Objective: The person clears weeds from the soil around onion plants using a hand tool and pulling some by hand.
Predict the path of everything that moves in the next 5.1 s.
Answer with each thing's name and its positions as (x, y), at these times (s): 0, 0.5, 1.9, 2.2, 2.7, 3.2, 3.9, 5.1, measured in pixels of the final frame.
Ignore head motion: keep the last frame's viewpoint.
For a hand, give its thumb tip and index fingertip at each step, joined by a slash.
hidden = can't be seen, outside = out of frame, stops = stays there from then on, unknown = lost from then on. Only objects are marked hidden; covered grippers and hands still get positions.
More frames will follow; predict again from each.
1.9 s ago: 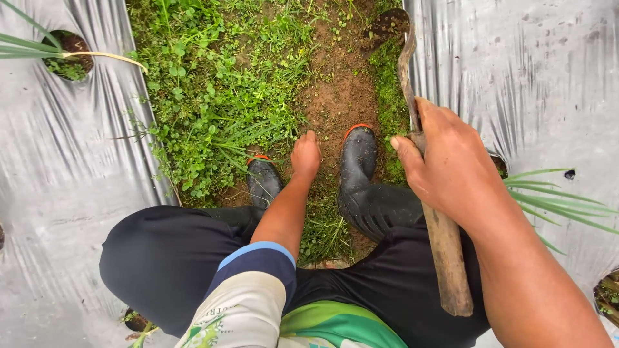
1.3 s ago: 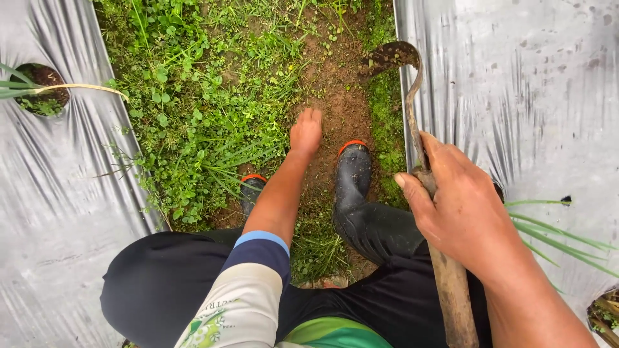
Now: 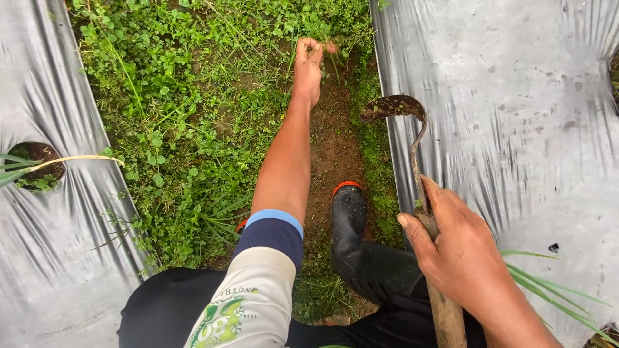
curved weeding sickle with wooden handle: (426, 215) (423, 214) (420, 219) (422, 222) (411, 234) (399, 265) (353, 199) (317, 126)
left hand: (317, 49)/(320, 46) (334, 131)/(332, 118) (308, 140)/(310, 133) (302, 136)/(311, 132) (312, 210)/(315, 212) (333, 299)/(330, 279) (290, 320)/(325, 284) (219, 196)/(222, 167)
right hand: (404, 221)/(424, 177) (402, 219)/(419, 175) (399, 225)/(416, 182) (400, 225)/(417, 182) (387, 232)/(401, 191) (383, 258)/(394, 221) (338, 183)/(345, 177) (316, 114)/(311, 117)

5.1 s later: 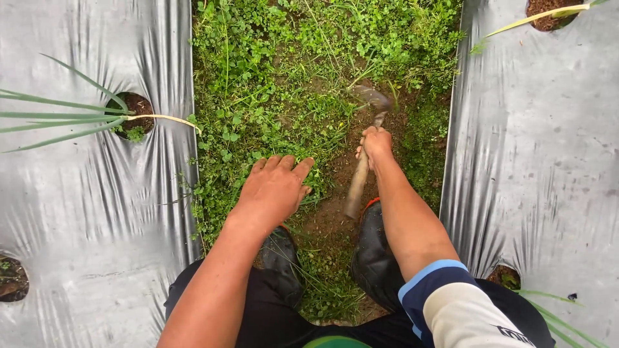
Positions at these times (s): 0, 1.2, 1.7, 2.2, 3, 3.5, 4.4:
curved weeding sickle with wooden handle: (369, 143) (378, 170) (364, 152) (358, 147) (358, 145) (358, 142) (364, 147)
left hand: (304, 187)/(308, 162) (296, 191)/(304, 167) (292, 192)/(298, 167) (290, 191)/(298, 164) (278, 189)/(284, 162) (271, 189)/(277, 163) (271, 195)/(277, 168)
right hand: (372, 132)/(366, 134) (370, 156)/(367, 165) (364, 141)/(360, 144) (359, 133)/(353, 137) (352, 129)/(348, 135) (350, 122)/(347, 130) (354, 135)/(356, 145)

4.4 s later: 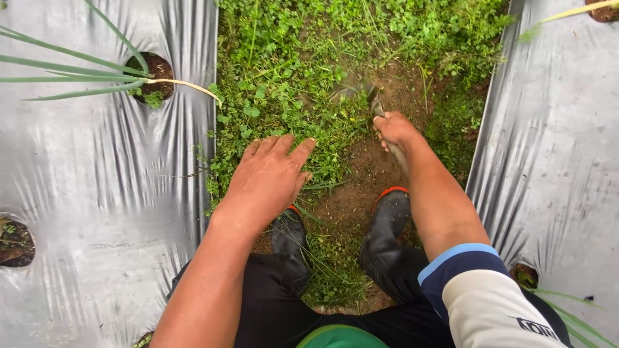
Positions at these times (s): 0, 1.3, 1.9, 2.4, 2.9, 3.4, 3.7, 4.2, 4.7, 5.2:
curved weeding sickle with wooden handle: (386, 133) (390, 144) (390, 139) (399, 150) (387, 148) (367, 139) (365, 138) (371, 135) (368, 131) (364, 131)
left hand: (302, 173)/(308, 145) (306, 187)/(313, 157) (289, 213)/(292, 180) (305, 216)/(312, 182) (302, 217)/(311, 183) (288, 211)/(295, 175) stops
right hand: (377, 120)/(378, 130) (389, 128)/(385, 133) (381, 121)/(378, 129) (399, 135)/(392, 142) (383, 134)/(380, 139) (364, 126)/(361, 130) (357, 125)/(354, 135) (361, 128)/(366, 132) (360, 117)/(360, 126) (356, 114)/(354, 123)

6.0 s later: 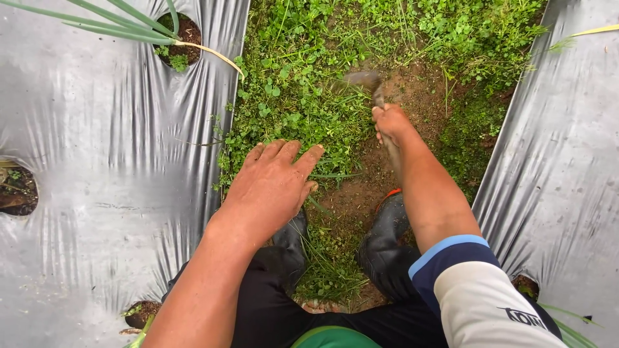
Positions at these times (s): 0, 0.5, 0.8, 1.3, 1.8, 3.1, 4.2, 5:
curved weeding sickle with wooden handle: (385, 126) (387, 128) (386, 128) (388, 127) (388, 127) (376, 121) (367, 110) (385, 124)
right hand: (378, 110)/(375, 121) (382, 108)/(379, 119) (385, 107)/(380, 117) (387, 105)/(382, 116) (386, 107)/(380, 118) (377, 100)/(370, 110) (366, 90)/(360, 101) (388, 105)/(380, 113)

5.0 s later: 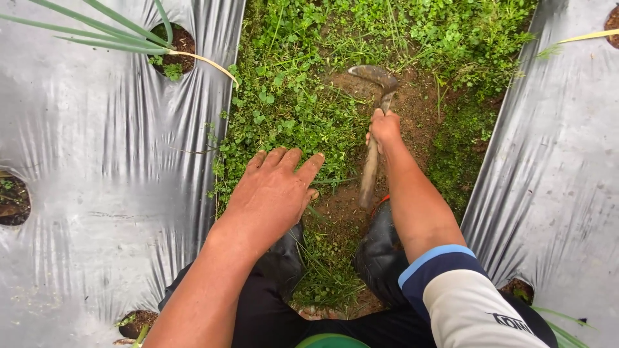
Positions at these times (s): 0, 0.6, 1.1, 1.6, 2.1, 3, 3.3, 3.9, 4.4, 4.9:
curved weeding sickle with wooden handle: (378, 130) (384, 160) (384, 170) (381, 173) (375, 174) (371, 180) (365, 185) (364, 178) (365, 162) (366, 162)
left hand: (310, 191)/(319, 156) (313, 196)/(325, 163) (317, 197)/(330, 165) (319, 201)/(332, 169) (321, 201)/(335, 169) (325, 206)/(339, 175) (322, 208)/(338, 175) (319, 209)/(334, 176) (317, 194)/(332, 162) (317, 192)/(331, 160)
right hand: (381, 112)/(374, 120) (378, 142)/(373, 152) (380, 152)/(377, 160) (380, 153)/(374, 161) (370, 156)/(373, 161) (377, 162)/(369, 167) (365, 165)/(361, 172) (368, 158)/(361, 166) (363, 139)/(358, 148) (358, 149)/(366, 149)

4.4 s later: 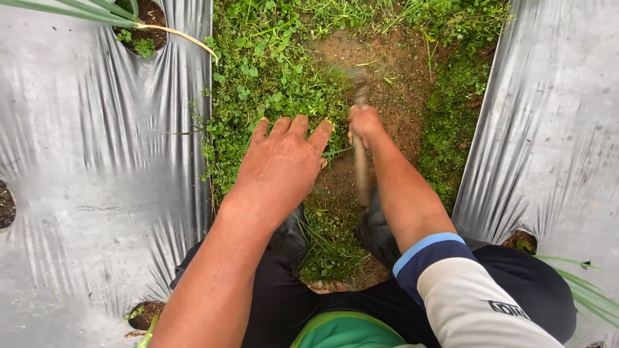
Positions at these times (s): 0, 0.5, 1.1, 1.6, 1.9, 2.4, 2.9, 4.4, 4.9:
curved weeding sickle with wooden handle: (360, 131) (361, 132) (369, 136) (375, 141) (376, 144) (379, 151) (376, 159) (357, 183) (350, 180)
left hand: (315, 158)/(328, 124) (315, 156)/(327, 121) (316, 160)/(328, 126) (313, 154)/(324, 122) (315, 156)/(326, 124) (317, 158)/(330, 129) (317, 162)/(333, 134) (320, 172)/(341, 136) (314, 175)/(339, 142)
right hand: (356, 108)/(352, 118) (352, 118)/(361, 119) (365, 113)/(360, 125) (370, 119)/(366, 129) (359, 132)/(363, 142) (369, 134)/(369, 143) (368, 139)/(365, 149) (346, 166)/(345, 173) (352, 165)/(348, 167)

